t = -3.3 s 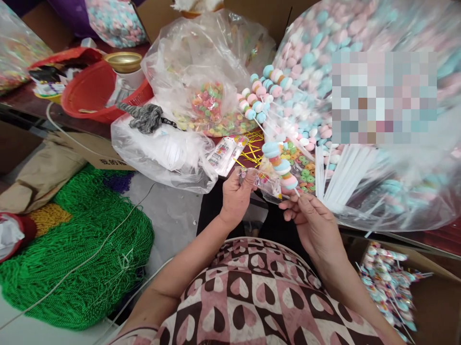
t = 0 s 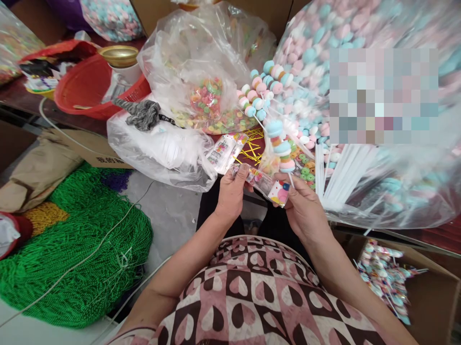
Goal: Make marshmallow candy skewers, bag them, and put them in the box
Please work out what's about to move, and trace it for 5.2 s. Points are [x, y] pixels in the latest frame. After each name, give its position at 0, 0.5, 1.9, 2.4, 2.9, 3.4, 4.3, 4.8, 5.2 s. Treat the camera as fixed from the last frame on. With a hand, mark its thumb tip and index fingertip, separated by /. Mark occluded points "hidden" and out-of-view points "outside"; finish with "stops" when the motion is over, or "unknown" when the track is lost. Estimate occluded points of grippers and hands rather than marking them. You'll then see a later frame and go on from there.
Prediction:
pastel marshmallow skewer: [282, 149] [279, 156] [309, 156] [325, 155] [314, 155] [306, 160] [315, 172] [289, 186] [299, 185]
clear printed candy bag: [262, 183] [264, 185] [268, 185] [271, 187] [269, 185] [259, 171] [260, 168] [254, 162] [255, 161]
left hand: [249, 163]/[248, 171] [257, 167]/[255, 170] [261, 169]/[255, 178] [261, 170]/[256, 179] [262, 169]/[257, 175] [237, 156]/[235, 163] [236, 149]/[237, 157] [233, 146]/[234, 154] [241, 144]/[238, 152]
right hand: [283, 182]/[277, 176] [284, 184]/[279, 179] [282, 180]/[282, 181] [293, 177]/[288, 177] [285, 181]/[288, 176] [298, 186]/[289, 183] [308, 197]/[295, 196] [298, 206]/[294, 220] [310, 203]/[303, 202]

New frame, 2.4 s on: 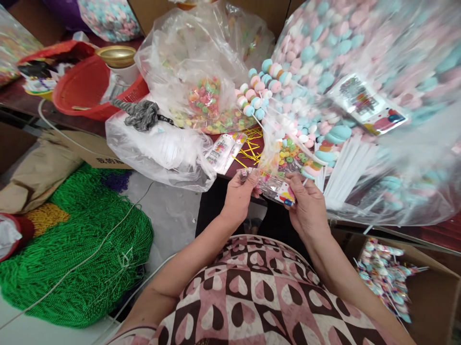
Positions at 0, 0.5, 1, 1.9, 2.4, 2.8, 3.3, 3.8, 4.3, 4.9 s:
pastel marshmallow skewer: [323, 153] [313, 154] [305, 159] [314, 170] [288, 185] [298, 184] [294, 185] [288, 186] [280, 183] [271, 178]
clear printed candy bag: [269, 186] [268, 184] [258, 170] [259, 167] [253, 161] [253, 161] [256, 161] [263, 167] [256, 157] [254, 157]
left hand: [259, 169]/[255, 179] [260, 169]/[256, 174] [236, 156]/[234, 162] [235, 149]/[236, 157] [232, 145]/[232, 153] [239, 144]/[236, 151] [242, 140]/[238, 148] [255, 147]/[251, 153] [270, 151]/[272, 156] [270, 155]/[272, 160]
right hand: [291, 176]/[287, 176] [284, 181]/[287, 175] [296, 185]/[288, 182] [307, 196]/[294, 195] [297, 206]/[294, 219] [309, 202]/[302, 201] [316, 204]/[309, 198] [310, 205]/[304, 202] [298, 206]/[291, 201] [286, 203]/[280, 197]

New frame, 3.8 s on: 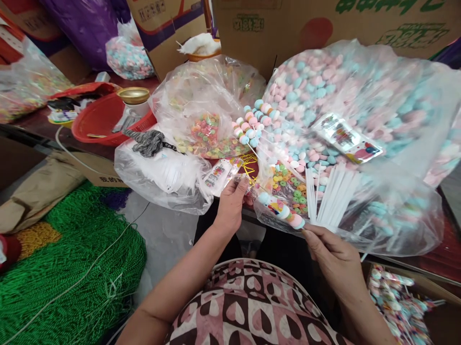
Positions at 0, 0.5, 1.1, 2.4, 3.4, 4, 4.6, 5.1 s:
pastel marshmallow skewer: [282, 211] [275, 208] [266, 204] [259, 210] [258, 210] [255, 210] [254, 205] [260, 201]
clear printed candy bag: [258, 194] [251, 185] [248, 184] [239, 187] [241, 189] [242, 188] [239, 189] [248, 182]
left hand: [250, 176]/[246, 179] [262, 182]/[266, 184] [262, 184]/[265, 187] [250, 181]/[253, 176] [257, 188]/[261, 194] [250, 184]/[256, 180] [236, 175]/[243, 174] [257, 190]/[260, 198]
right hand: [304, 232]/[299, 228] [293, 232]/[286, 226] [281, 228]/[276, 222] [282, 233]/[277, 230] [277, 230]/[270, 235] [278, 233]/[270, 233] [279, 231]/[274, 228] [276, 231]/[270, 226]

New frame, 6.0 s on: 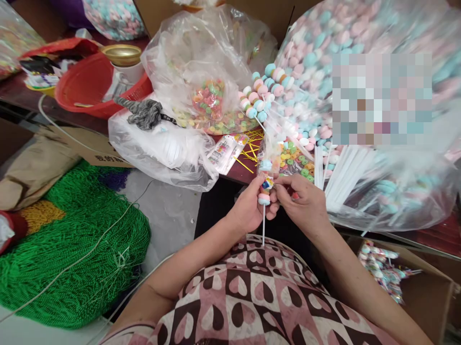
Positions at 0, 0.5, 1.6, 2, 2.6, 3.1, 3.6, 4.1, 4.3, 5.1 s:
pastel marshmallow skewer: [265, 185] [260, 215] [274, 218] [272, 211] [269, 205] [272, 206] [278, 210] [269, 205] stops
clear printed candy bag: [268, 165] [263, 198] [278, 209] [274, 202] [270, 194] [273, 195] [284, 203] [271, 197] stops
left hand: [266, 171]/[277, 183] [261, 188]/[273, 202] [268, 242]/[271, 230] [272, 231]/[268, 223] [274, 224]/[267, 219] [274, 224]/[269, 218] [276, 222]/[269, 218] [272, 220]/[263, 216] stops
right hand: [278, 183]/[274, 186] [273, 227]/[267, 233] [278, 244]/[272, 251] [277, 234]/[274, 240] [277, 220]/[273, 221] [280, 222]/[277, 224] [278, 226]/[277, 228] [278, 219]/[273, 217] [275, 219]/[270, 218] [277, 217]/[270, 215]

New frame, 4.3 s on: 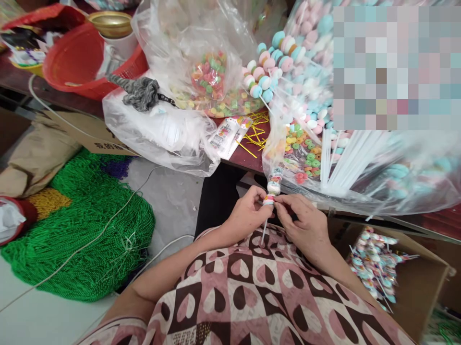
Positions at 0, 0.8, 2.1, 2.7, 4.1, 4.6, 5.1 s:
pastel marshmallow skewer: [272, 191] [272, 190] [274, 187] [272, 185] [287, 163] [284, 162] [289, 175]
clear printed candy bag: [274, 181] [275, 181] [278, 178] [275, 174] [278, 151] [286, 150] [294, 172]
left hand: [271, 205]/[266, 201] [272, 203]/[266, 198] [272, 202]/[267, 197] [273, 195]/[264, 193] [301, 164]/[298, 158] [291, 178]/[288, 181] [289, 182]/[286, 188]
right hand: [278, 203]/[273, 202] [280, 201]/[273, 199] [280, 201]/[274, 201] [287, 196]/[281, 195] [294, 187]/[292, 169] [294, 174]/[290, 173] [291, 186]/[290, 189]

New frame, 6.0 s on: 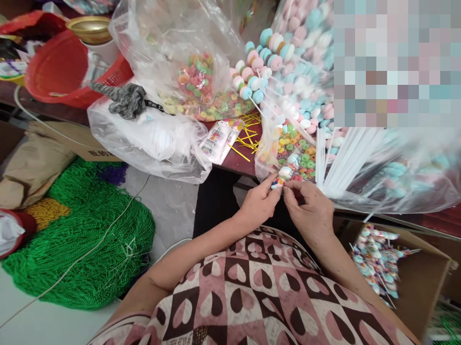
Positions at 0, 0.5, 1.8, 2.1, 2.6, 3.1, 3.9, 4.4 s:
pastel marshmallow skewer: [285, 174] [285, 173] [286, 172] [291, 174] [288, 172] [290, 171] [311, 181] [309, 220]
clear printed candy bag: [290, 168] [289, 168] [290, 168] [294, 171] [295, 159] [292, 163] [311, 174] [306, 212]
left hand: [283, 187]/[282, 173] [281, 187]/[282, 174] [277, 188]/[278, 172] [279, 187]/[279, 173] [279, 182]/[286, 183] [285, 185]/[281, 183] [314, 221]/[307, 222] [327, 259]/[310, 246]
right hand: [287, 187]/[283, 186] [288, 187]/[283, 188] [288, 191]/[284, 192] [286, 196]/[282, 198] [275, 201]/[270, 205] [281, 202]/[278, 203] [337, 223]/[317, 202] [325, 267]/[327, 230]

